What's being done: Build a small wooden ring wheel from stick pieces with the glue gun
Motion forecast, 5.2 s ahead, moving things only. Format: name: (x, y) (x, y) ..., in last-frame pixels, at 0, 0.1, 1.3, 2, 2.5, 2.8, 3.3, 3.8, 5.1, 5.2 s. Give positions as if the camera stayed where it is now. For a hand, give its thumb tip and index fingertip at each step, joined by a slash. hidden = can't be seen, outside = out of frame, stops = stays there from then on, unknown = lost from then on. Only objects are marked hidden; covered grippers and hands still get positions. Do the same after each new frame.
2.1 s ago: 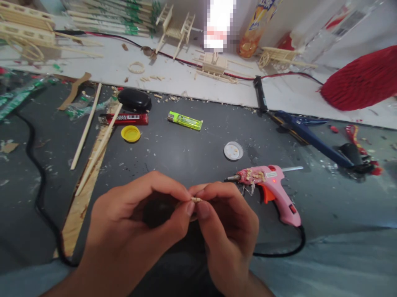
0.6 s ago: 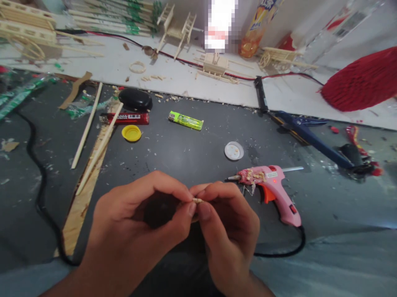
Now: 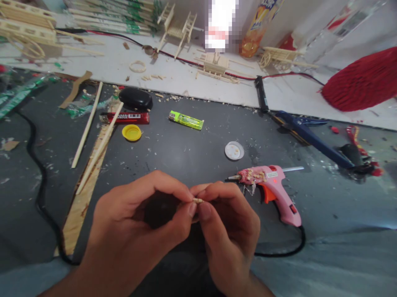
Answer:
small wooden ring: (197, 205) (197, 205) (211, 243) (203, 258) (203, 255) (204, 250) (203, 246) (181, 219) (147, 151) (145, 153)
left hand: (184, 199)/(186, 210) (186, 199)/(188, 209) (187, 249)/(207, 254) unknown

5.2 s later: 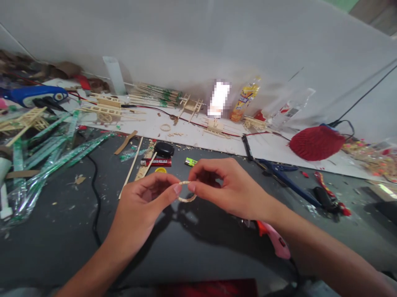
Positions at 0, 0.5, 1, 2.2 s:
small wooden ring: (187, 191) (191, 142) (194, 170) (192, 134)
left hand: (187, 185)/(180, 188) (128, 148)/(127, 157) (132, 142)/(126, 147) (108, 127)/(105, 150)
right hand: (179, 189)/(189, 194) (192, 137)/(194, 142) (193, 166)/(198, 170) (191, 132)/(195, 129)

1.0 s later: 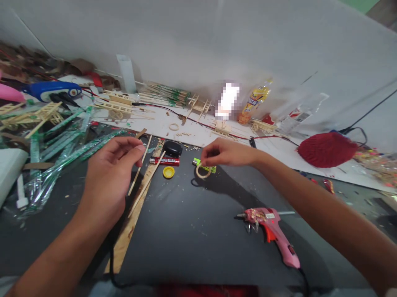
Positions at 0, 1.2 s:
small wooden ring: (203, 171) (199, 134)
left hand: (144, 140)/(138, 145) (122, 125)/(118, 146)
right hand: (202, 167)/(206, 171) (199, 132)/(202, 130)

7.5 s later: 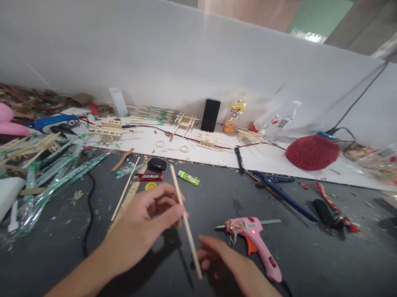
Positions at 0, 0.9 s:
long wooden stick: (186, 221) (246, 234)

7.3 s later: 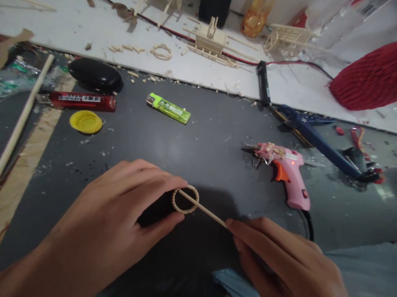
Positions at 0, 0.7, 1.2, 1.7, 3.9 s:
long wooden stick: (222, 223) (222, 220) (223, 220) (225, 222) (239, 234)
left hand: (176, 198)/(185, 190) (179, 199)/(185, 192) (176, 196)/(186, 192) (178, 204)/(186, 206) (180, 199)/(187, 206)

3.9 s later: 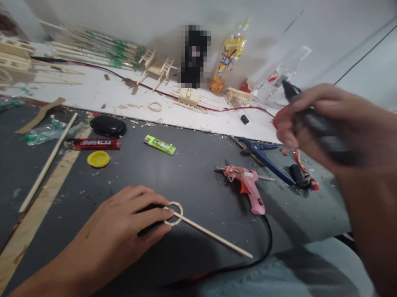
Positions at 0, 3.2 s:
black marker pen: (319, 125) (291, 145)
right hand: (296, 104)/(271, 119) (242, 140)/(237, 130)

